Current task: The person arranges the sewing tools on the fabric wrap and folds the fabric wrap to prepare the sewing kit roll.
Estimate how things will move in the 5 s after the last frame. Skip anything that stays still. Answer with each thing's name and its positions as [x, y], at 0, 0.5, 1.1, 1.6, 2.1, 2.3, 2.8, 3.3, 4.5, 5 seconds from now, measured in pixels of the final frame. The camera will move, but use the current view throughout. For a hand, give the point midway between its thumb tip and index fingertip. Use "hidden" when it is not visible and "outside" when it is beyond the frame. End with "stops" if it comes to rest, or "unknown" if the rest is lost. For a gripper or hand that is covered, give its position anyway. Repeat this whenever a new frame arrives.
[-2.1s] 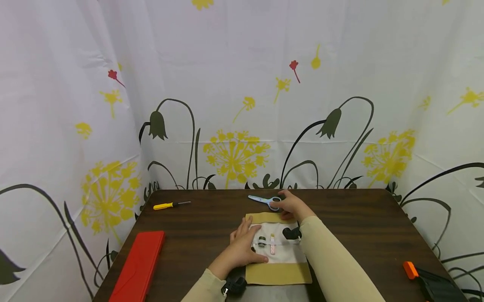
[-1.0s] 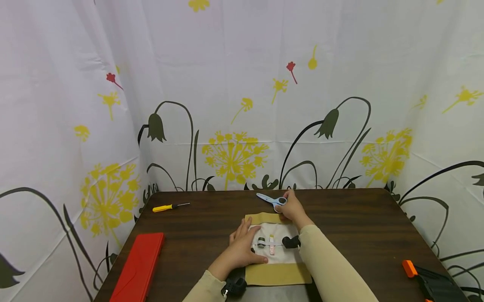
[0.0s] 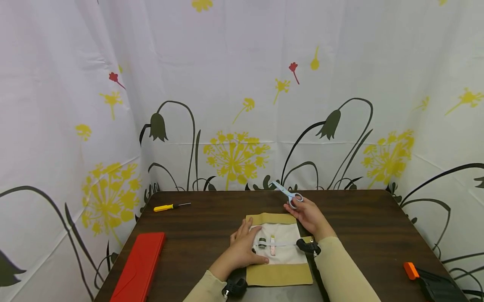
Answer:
light blue scissors: [288, 194] [305, 198] [304, 198] [295, 207] [292, 214] [290, 218] [288, 221] [284, 225] [281, 240] [281, 241]
right hand: [282, 198] [299, 201] [302, 197] [290, 203] [284, 204] [280, 207] [278, 212] [273, 214] [270, 225] [270, 225]

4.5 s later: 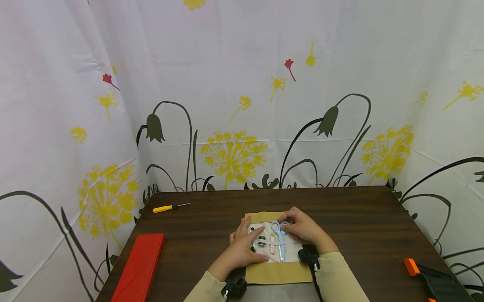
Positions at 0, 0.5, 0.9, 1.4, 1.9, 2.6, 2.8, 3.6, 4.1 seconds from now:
light blue scissors: [281, 238] [281, 240] [282, 248] [275, 226] [270, 223] [265, 212] [265, 213] [264, 214] [256, 219]
tan fabric wrap with white lining: [276, 247] [276, 247] [275, 247] [271, 244] [266, 235] [267, 221] [268, 221] [269, 218] [268, 222]
left hand: [257, 240] [254, 231] [245, 226] [237, 228] [233, 226] [237, 237] [238, 235] [236, 232] [237, 227]
right hand: [270, 224] [269, 224] [259, 232] [251, 252] [259, 251] [277, 242] [281, 239] [282, 233] [283, 220]

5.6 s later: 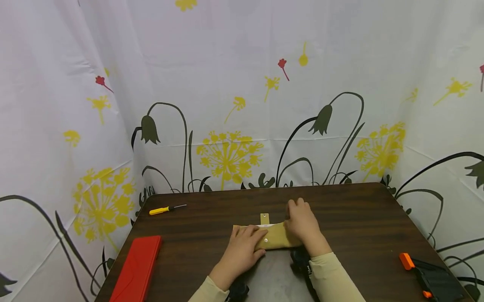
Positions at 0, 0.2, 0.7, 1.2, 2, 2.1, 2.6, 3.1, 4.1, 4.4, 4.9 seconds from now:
left hand: [257, 239] [255, 238] [254, 235] [249, 233] stops
right hand: [275, 216] [262, 212] [255, 218] [255, 224] [255, 222] [254, 223] [253, 230] [254, 235] [253, 222] [251, 230] [251, 230]

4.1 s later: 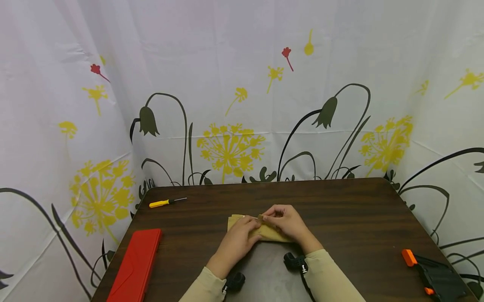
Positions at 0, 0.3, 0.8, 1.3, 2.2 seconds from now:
tan fabric wrap with white lining: [262, 228] [260, 230] [261, 229] [260, 228] [257, 219]
left hand: [253, 229] [251, 230] [250, 230] [249, 230] [242, 225]
right hand: [253, 216] [251, 224] [252, 224] [250, 227] [255, 219]

